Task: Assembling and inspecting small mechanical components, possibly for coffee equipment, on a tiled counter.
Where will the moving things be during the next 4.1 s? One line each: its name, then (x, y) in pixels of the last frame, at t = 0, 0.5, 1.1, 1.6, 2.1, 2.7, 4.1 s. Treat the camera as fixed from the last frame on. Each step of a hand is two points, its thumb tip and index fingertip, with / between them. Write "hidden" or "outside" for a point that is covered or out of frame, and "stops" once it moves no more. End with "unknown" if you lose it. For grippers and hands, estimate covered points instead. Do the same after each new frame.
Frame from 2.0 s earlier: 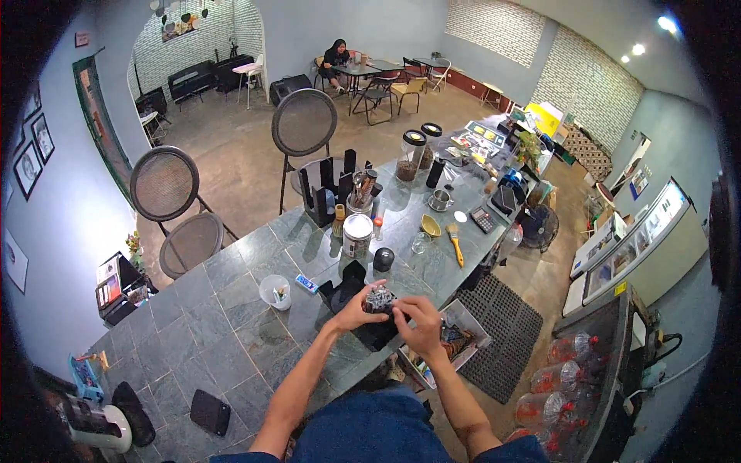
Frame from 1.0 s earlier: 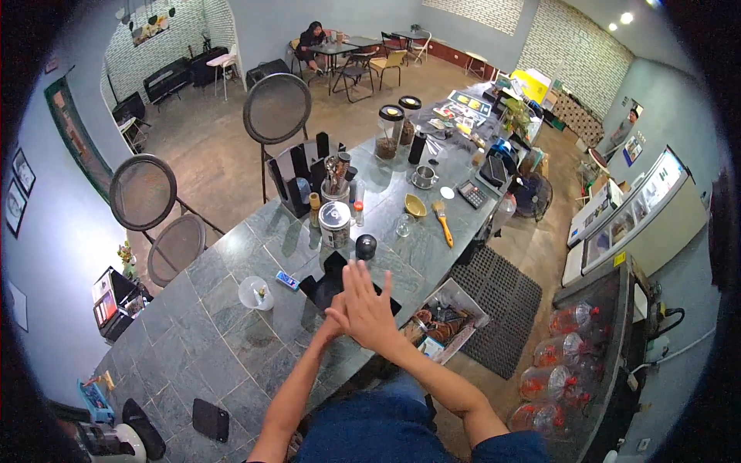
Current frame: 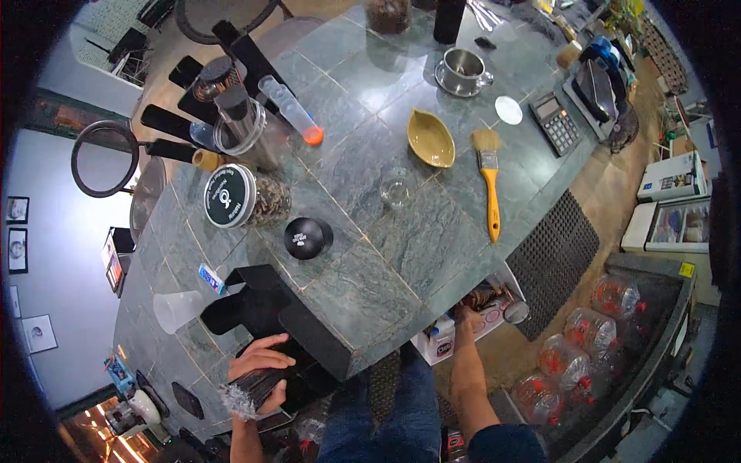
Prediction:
bundle of wrapped black straws: (251, 391) (265, 373) (299, 335) (295, 343) (300, 334) (296, 341) (288, 330)
wrapped black straw: hidden (471, 312) (371, 414) (317, 420) (341, 378) (332, 340) hidden
left hand: (292, 376)/(287, 364) (300, 369)/(298, 356) (317, 350)/(310, 332) (316, 369)/(307, 350) (319, 363)/(314, 342) (314, 366)/(311, 344) (313, 349)/(310, 329)
right hand: (465, 302)/(470, 306) (487, 306)/(517, 302) (370, 410)/(418, 411) (325, 420)/(352, 432) (328, 388)/(330, 376) (327, 358)/(327, 345) (296, 402)/(276, 391)

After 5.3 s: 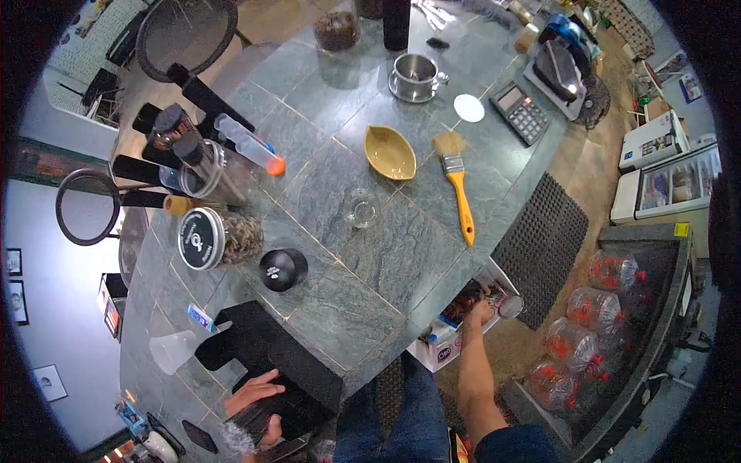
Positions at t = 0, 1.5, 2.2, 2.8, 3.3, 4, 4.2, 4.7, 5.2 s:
bundle of wrapped black straws: (247, 428) (286, 360) (281, 368) (284, 365) (285, 365) (296, 357) (291, 360) hidden hidden
wrapped black straw: hidden (297, 425) (301, 407) (289, 394) hidden hidden hidden hidden hidden
left hand: (282, 413)/(274, 389) (308, 382)/(308, 365) (306, 393)/(302, 371) (310, 392)/(300, 366) (311, 393)/(301, 367) (316, 382)/(304, 353) (315, 383)/(302, 354) (312, 365)/(299, 343) (297, 373)/(285, 354)
right hand: (483, 292)/(480, 296) (298, 431)/(292, 421) (307, 411)/(309, 407) (294, 407)/(294, 398) (287, 449)/(245, 446) (309, 432)/(268, 423) (311, 425)/(265, 397) (221, 420)/(195, 381) (211, 406)/(202, 366)

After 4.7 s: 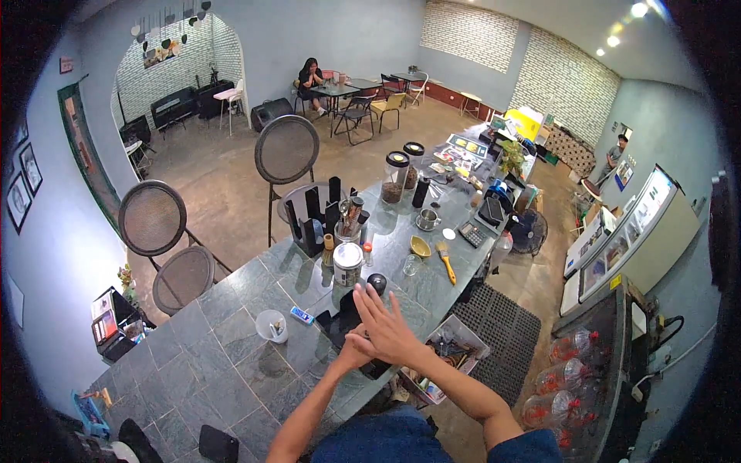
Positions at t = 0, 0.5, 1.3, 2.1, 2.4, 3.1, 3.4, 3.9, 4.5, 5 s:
bundle of wrapped black straws: hidden hidden (352, 353) (357, 356) (362, 352) (366, 345) (373, 336) (373, 329) stops
wrapped black straw: hidden hidden hidden hidden hidden (454, 342) (445, 351) (392, 341) (397, 330) (395, 336)
left hand: (380, 343)/(376, 326) (370, 349)/(367, 333) (371, 351)/(361, 335) (369, 359)/(355, 337) (376, 353)/(363, 336) (377, 347)/(373, 329) (384, 342)/(378, 330) stops
right hand: (350, 339)/(358, 297) (334, 340)/(342, 308) (449, 372)/(449, 367) (445, 374)/(449, 376) (462, 370)/(466, 370) (480, 330)/(485, 326) (472, 316)/(469, 313) (402, 341)/(392, 336) (391, 338)/(392, 336) (391, 344)/(389, 339)

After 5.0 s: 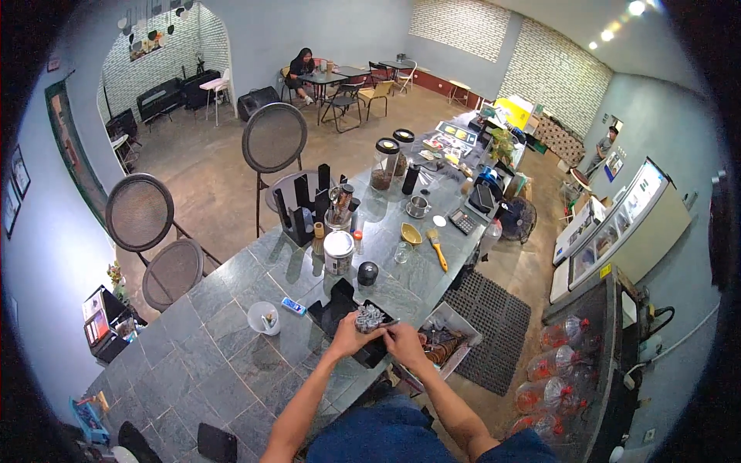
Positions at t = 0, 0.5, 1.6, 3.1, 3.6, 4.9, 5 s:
bundle of wrapped black straws: (369, 317) (369, 318) (369, 320) hidden (351, 330) stops
right hand: (384, 332)/(383, 327) (386, 327)/(387, 322) (395, 339)/(399, 307) (333, 337)/(351, 296) (363, 332)/(371, 303) (477, 313)/(486, 304) (465, 314)/(473, 304)

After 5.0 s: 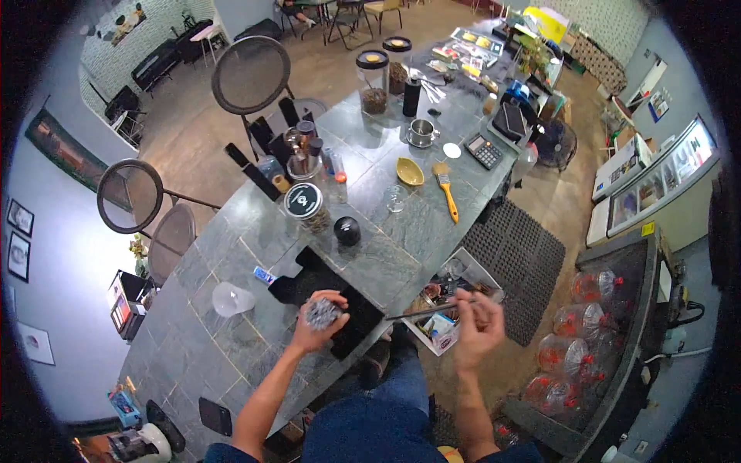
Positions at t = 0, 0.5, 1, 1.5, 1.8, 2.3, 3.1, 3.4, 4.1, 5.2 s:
bundle of wrapped black straws: (323, 314) (337, 298) (339, 300) (331, 309) (326, 313) (316, 331) (313, 336) (318, 333) (322, 329) (340, 303)
wrapped black straw: (426, 310) (358, 321) hidden hidden hidden hidden hidden hidden hidden hidden
wrapped black straw: hidden hidden hidden hidden hidden hidden hidden hidden (486, 303) (359, 311)
left hand: (348, 317)/(344, 303) (356, 311)/(348, 295) (359, 316)/(346, 291) (346, 310)/(339, 288) (347, 318)/(340, 301) (340, 328)/(326, 312) (339, 334)/(319, 317) (344, 328)/(327, 314) (349, 322)/(337, 298) (360, 324)/(349, 289)
right hand: (465, 302)/(480, 289) (368, 321)/(373, 314) (344, 341)/(346, 318) unknown

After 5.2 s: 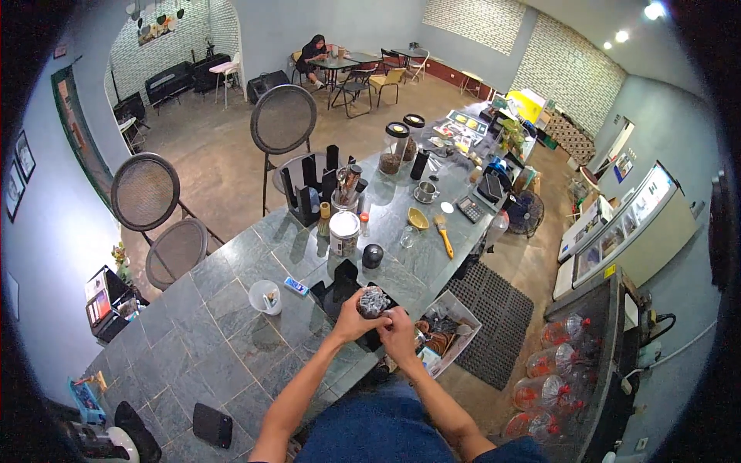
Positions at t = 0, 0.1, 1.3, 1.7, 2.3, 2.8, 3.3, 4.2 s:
left hand: (390, 319)/(380, 293) (390, 318)/(380, 293) (389, 314)/(377, 293) (388, 314)/(375, 291) (385, 313)/(374, 293) (380, 318)/(372, 294) (387, 317)/(367, 283) (451, 344)/(438, 327)
right hand: (380, 322)/(384, 317) (380, 325)/(384, 315) (394, 331)/(384, 298) (394, 332)/(385, 296) (391, 320)/(376, 282) (381, 322)/(364, 288) (464, 322)/(470, 297) (420, 341)/(419, 349)

